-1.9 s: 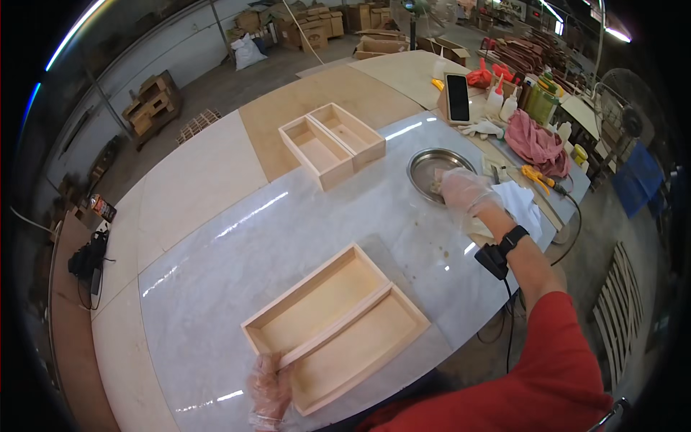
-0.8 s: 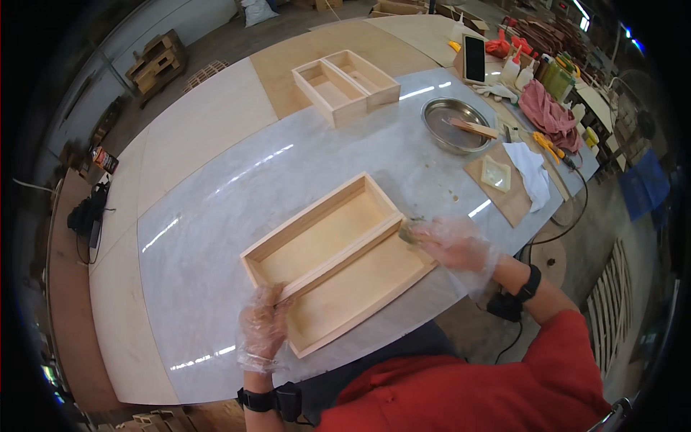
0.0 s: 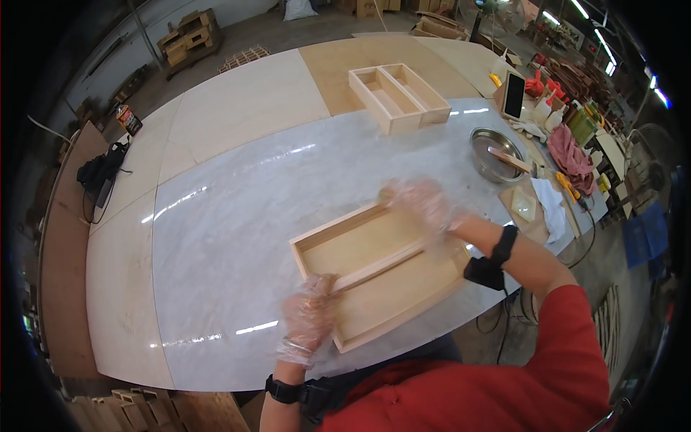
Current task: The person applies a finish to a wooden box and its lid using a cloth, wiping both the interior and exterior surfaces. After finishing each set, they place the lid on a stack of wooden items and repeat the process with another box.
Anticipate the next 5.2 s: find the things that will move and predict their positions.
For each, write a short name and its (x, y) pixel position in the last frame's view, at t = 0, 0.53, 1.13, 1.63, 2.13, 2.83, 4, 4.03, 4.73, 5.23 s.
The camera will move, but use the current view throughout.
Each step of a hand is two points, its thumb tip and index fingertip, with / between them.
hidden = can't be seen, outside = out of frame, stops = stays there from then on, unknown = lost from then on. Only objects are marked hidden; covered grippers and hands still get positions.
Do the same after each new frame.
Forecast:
rectangular wooden box: (397, 292) (397, 292) (397, 292) (397, 292) (397, 292) (397, 292) (397, 292) (397, 292) (397, 292) (398, 273)
small greenish finishing cloth: (389, 195) (372, 199) (299, 228) (316, 279) (352, 264) (445, 212) (387, 312) (408, 300) (456, 266) (499, 255)
left hand: (341, 292)/(336, 281) (346, 291)/(341, 277) (343, 289)/(313, 269) (336, 292)/(314, 268) (330, 296)/(318, 267) (327, 295)/(316, 272) (357, 333)/(326, 295) (358, 333)/(326, 295) (356, 332)/(326, 297) (362, 338)/(351, 322)
right hand: (388, 206)/(386, 198) (373, 209)/(367, 200) (305, 243)/(294, 231) (332, 292)/(319, 289) (366, 277)/(365, 272) (457, 227)/(455, 224) (402, 327)/(401, 322) (418, 315)/(418, 311) (459, 281)/(456, 273) (496, 267)/(500, 247)

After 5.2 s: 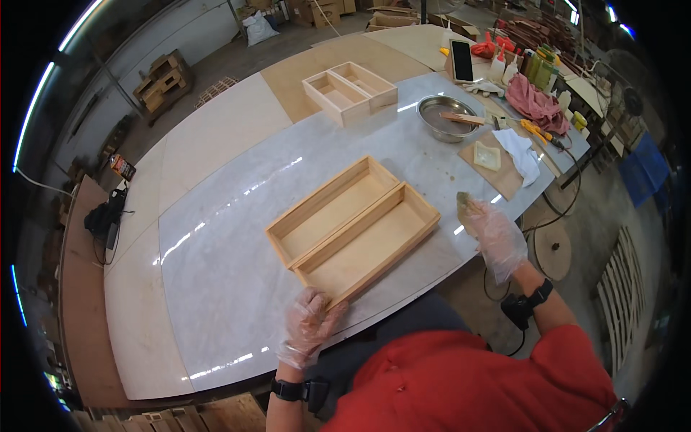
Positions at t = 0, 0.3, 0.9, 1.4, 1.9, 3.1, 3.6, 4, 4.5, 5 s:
rectangular wooden box: (367, 244) (387, 271) (379, 260) (375, 260) (383, 253) (381, 256) (385, 255) (384, 255) (386, 252) (347, 271)
small greenish finishing cloth: (465, 207) (437, 205) (439, 195) (427, 197) (479, 202) (362, 246) (393, 252) (382, 272) (427, 231) (441, 189)
left hand: (345, 310)/(331, 296) (330, 298)/(326, 298) (358, 310)/(323, 285) (357, 311)/(321, 285) (358, 308)/(324, 281) (359, 303)/(328, 275) (365, 304)/(331, 274) (364, 303)/(332, 276) (363, 307)/(332, 278) (343, 324)/(298, 286)
right hand: (464, 220)/(464, 200) (446, 218)/(438, 200) (443, 209)/(442, 206) (430, 209)/(429, 206) (476, 212)/(475, 204) (364, 259)/(363, 253) (405, 264)/(399, 258) (397, 286)/(384, 283) (443, 243)/(426, 234) (442, 201)/(438, 192)

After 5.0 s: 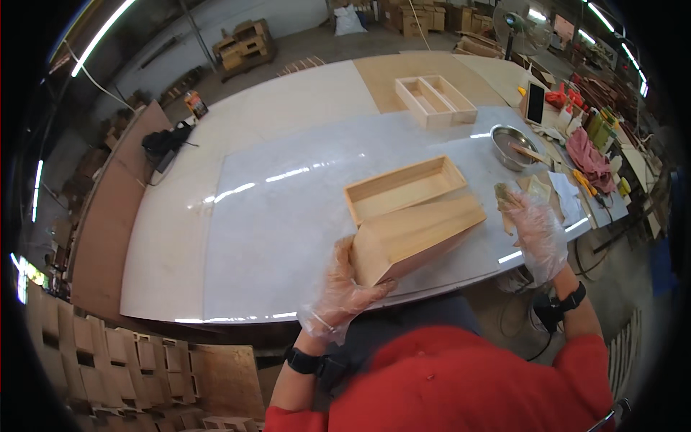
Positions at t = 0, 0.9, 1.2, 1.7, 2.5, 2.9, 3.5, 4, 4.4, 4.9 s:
rectangular wooden box: (416, 238) (395, 218) (393, 226) (408, 209) (400, 207) (401, 205) (405, 201) (394, 230) (445, 190) (444, 232)
small greenish finishing cloth: (504, 198) (412, 190) (368, 187) (424, 154) (426, 157) (468, 165) (448, 165) (349, 182) (492, 172) (522, 156)
left hand: (397, 284)/(368, 238) (409, 238)/(375, 186) (422, 247)/(398, 193) (421, 233)/(392, 182) (412, 232)/(379, 185) (409, 231)/(375, 186) (413, 228)/(379, 182) (406, 233)/(377, 183) (444, 226)/(422, 179) (447, 254)/(435, 209)
right hand: (504, 206)/(500, 200) (427, 213)/(416, 196) (398, 203)/(377, 188) (434, 172)/(420, 156) (436, 166)/(426, 157) (475, 181)/(460, 172) (461, 190)/(453, 181) (377, 200)/(370, 185) (504, 193)/(493, 167) (526, 165)/(523, 159)

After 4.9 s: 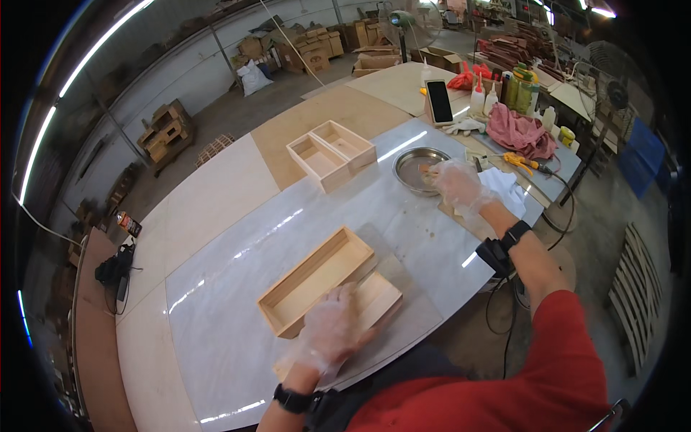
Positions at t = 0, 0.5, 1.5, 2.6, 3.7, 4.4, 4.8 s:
rectangular wooden box: (365, 308) (345, 338) (353, 308) (356, 305) (361, 306) (371, 294) (363, 298)
small greenish finishing cloth: (436, 175) (433, 176) (352, 300) (421, 248) (323, 346) (301, 345) (311, 359)
left hand: (375, 328)/(349, 288) (315, 402)/(271, 364) (346, 360)/(315, 334) (343, 357)/(314, 336) (349, 351)/(323, 328) (351, 351)/(326, 326) (347, 356)/(319, 334)
right hand: (444, 183)/(439, 176) (442, 181)/(441, 177) (359, 317)/(361, 312) (431, 262)/(425, 251) (338, 361)/(320, 358) (317, 355)/(298, 354) (330, 367)/(314, 362)

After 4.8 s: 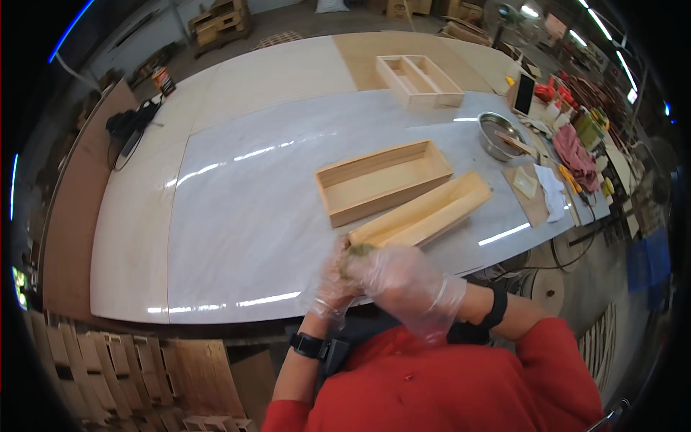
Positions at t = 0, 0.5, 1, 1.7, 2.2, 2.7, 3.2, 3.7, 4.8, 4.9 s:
rectangular wooden box: (421, 216) (410, 220) (420, 212) (444, 166) (442, 180) (431, 160) (442, 167) (446, 167) (389, 238) (390, 236)
small greenish finishing cloth: (358, 257) (431, 213) (501, 191) (432, 195) (447, 125) (452, 182) (476, 135) (479, 138) (397, 224) (378, 238)
left hand: (379, 272)/(360, 239) (377, 269)/(356, 237) (377, 267)/(361, 231) (442, 221)/(404, 155) (457, 214)/(423, 164) (440, 196)/(402, 161) (453, 211)/(421, 165) (457, 208)/(421, 165) (352, 268)/(347, 255) (355, 271)/(350, 258)
right hand: (376, 273)/(362, 262) (437, 233)/(433, 225) (495, 200)/(491, 192) (457, 208)/(447, 185) (456, 159)/(447, 144) (464, 208)/(464, 193) (484, 159)/(472, 144) (488, 160)/(483, 152) (400, 246)/(398, 234) (382, 259)/(380, 250)

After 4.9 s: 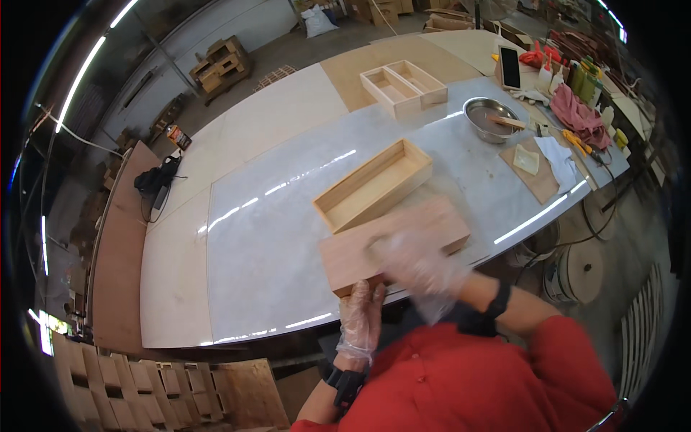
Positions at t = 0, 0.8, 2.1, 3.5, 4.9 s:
rectangular wooden box: (391, 244) (382, 265) (379, 263) (387, 254) (400, 253)
small greenish finishing cloth: (377, 248) (420, 211) (399, 219) (450, 223) (354, 297)
left hand: (361, 281)/(359, 271) (331, 294)/(342, 282) (329, 291)/(347, 283) (327, 293)/(338, 284) (336, 290)/(349, 282)
right hand: (383, 267)/(381, 259) (418, 233)/(419, 222) (408, 238)/(402, 228) (458, 239)/(453, 232) (374, 307)/(361, 301)

